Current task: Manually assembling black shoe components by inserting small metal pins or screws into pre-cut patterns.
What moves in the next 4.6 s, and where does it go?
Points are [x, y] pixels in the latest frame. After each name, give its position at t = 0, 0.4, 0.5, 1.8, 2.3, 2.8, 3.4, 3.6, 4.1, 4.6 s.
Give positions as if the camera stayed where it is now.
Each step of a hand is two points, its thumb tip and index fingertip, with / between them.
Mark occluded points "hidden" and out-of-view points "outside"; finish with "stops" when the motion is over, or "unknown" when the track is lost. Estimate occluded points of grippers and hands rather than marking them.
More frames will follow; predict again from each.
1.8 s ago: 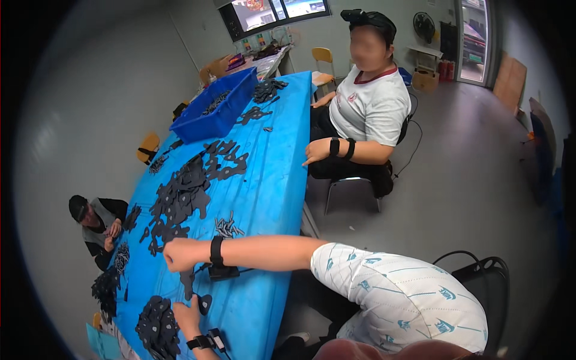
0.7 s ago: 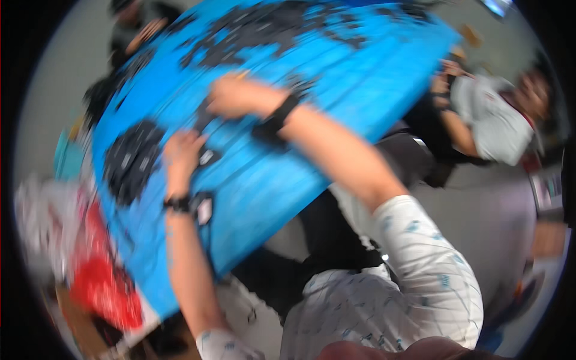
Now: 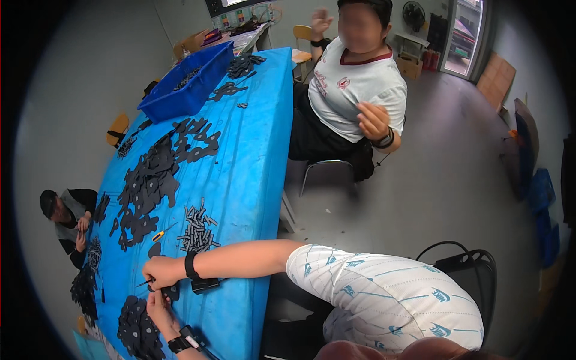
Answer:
black paddle-shaped shoe piece with white logo: [172, 292] [174, 292] [171, 294] [182, 295] [180, 295] [181, 297] stops
left hand: [156, 288]/[158, 289] [158, 286]/[161, 285] [156, 286]/[159, 286] [167, 294]/[172, 293] [168, 294]/[173, 292] [164, 293]/[171, 295] [168, 295]/[168, 299] stops
right hand: [154, 289]/[154, 281] [158, 287]/[158, 280] [158, 287]/[158, 280] [167, 290]/[168, 286] [164, 290]/[166, 285] [166, 289]/[166, 284] [179, 274]/[173, 271] stops

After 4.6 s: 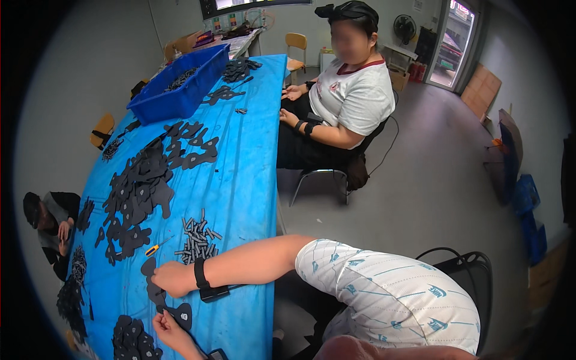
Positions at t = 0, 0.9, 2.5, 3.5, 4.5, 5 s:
right hand: [173, 289]/[165, 284] [173, 288]/[166, 283] [172, 290]/[168, 288] [172, 291]/[165, 285] [174, 288]/[169, 283] [222, 194]/[219, 186]

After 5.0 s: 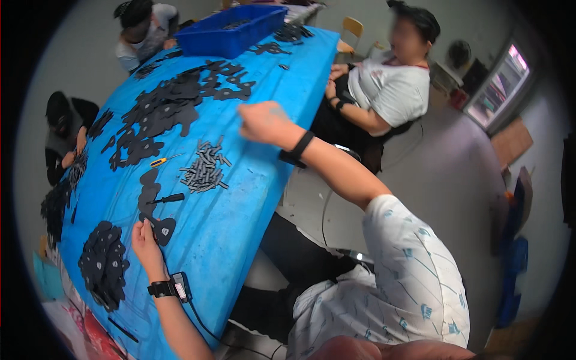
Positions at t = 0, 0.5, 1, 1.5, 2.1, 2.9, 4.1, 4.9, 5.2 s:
black paddle-shaped shoe piece with white logo: [163, 229] [165, 227] [154, 243] [165, 234] [167, 233] [167, 232] [153, 232] stops
thin black-handled awl tool: [168, 199] [169, 198] [160, 204] [151, 210] [155, 208] [157, 205] [160, 212] stops
left hand: [146, 219]/[150, 222] [150, 218]/[153, 218] [136, 235]/[139, 234] [146, 223]/[150, 225] [152, 224]/[154, 223] [152, 221]/[154, 216] [137, 227]/[139, 222] [139, 226]/[140, 221] [142, 226]/[142, 220]
right hand: [248, 126]/[248, 118] [177, 201]/[173, 188] [148, 219]/[150, 220] [153, 219]/[152, 212] [155, 218]/[153, 214] [156, 212]/[155, 206] [160, 218]/[157, 212] [158, 218]/[150, 215] [159, 218]/[152, 215]

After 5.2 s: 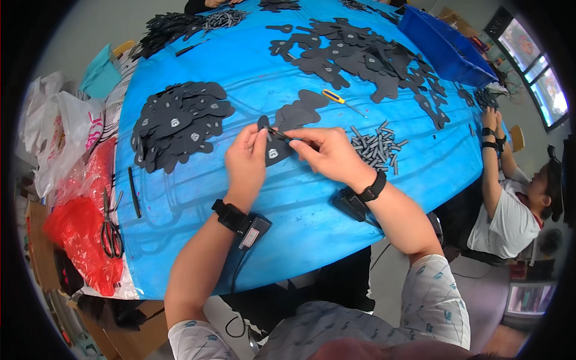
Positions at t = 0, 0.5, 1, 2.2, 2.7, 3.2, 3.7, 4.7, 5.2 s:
black paddle-shaped shoe piece with white logo: [273, 148] [275, 152] [270, 153] [290, 140] [291, 125] [293, 123] [284, 127] [260, 118] [265, 120]
thin black-handled awl tool: [292, 139] [292, 141] [285, 142] [321, 123] [313, 122] [313, 120] [312, 119] [288, 143] [290, 145]
left hand: [266, 132]/[269, 126] [267, 135]/[269, 124] [264, 135]/[267, 125] [270, 133]/[271, 127] [278, 137]/[277, 132] [281, 140]/[283, 133] [282, 143]/[286, 142] [266, 134]/[268, 129] [265, 134]/[271, 128]
right hand: [295, 144]/[288, 133] [296, 145]/[287, 136] [290, 148]/[284, 139] [300, 131]/[305, 124] [300, 134]/[305, 124] [296, 137]/[303, 116] [303, 131]/[299, 111] [295, 149]/[285, 134] [296, 151]/[285, 137]

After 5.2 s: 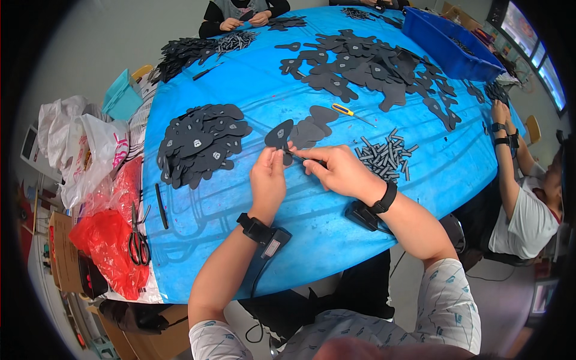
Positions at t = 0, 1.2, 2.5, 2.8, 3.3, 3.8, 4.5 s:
black paddle-shaped shoe piece with white logo: [281, 137] [290, 147] [290, 177] [303, 168] [304, 171] [304, 175] [305, 177]
left hand: [281, 150]/[287, 144] [282, 153]/[290, 143] [291, 162]/[300, 153] [301, 159]/[309, 153] [299, 157]/[308, 153] [303, 159]/[308, 154] [304, 161]/[310, 161]
right hand: [310, 164]/[299, 152] [306, 169]/[298, 159] [308, 150]/[300, 149] [314, 144]/[308, 138] [315, 147]/[310, 140] [310, 152]/[312, 147] [309, 151]/[308, 152]

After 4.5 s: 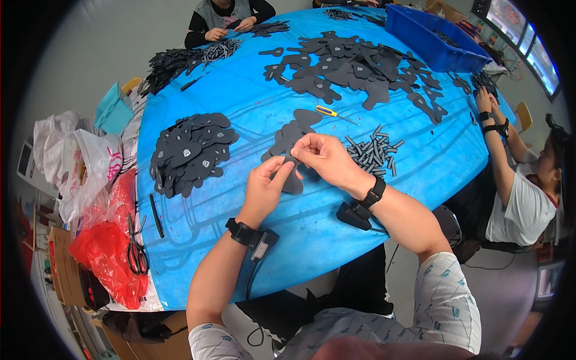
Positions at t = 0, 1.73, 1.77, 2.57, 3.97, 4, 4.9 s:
black paddle-shaped shoe piece with white logo: [292, 179] [281, 154] [281, 146] [272, 131] [218, 124] [220, 127] hidden
thin black-handled awl tool: hidden [321, 139] [321, 134] [296, 156] [299, 146] [303, 144] [400, 119]
left hand: [291, 164]/[297, 164] [262, 151]/[264, 149] [262, 151]/[263, 149] [253, 146]/[268, 141] [211, 137]/[223, 128] [201, 135]/[214, 127] [258, 145]/[247, 133]
right hand: [295, 154]/[294, 155] [328, 146]/[329, 135] [327, 145]/[329, 135] [297, 165]/[295, 154] [300, 156]/[301, 144] [302, 153]/[303, 140] [397, 129]/[400, 126]

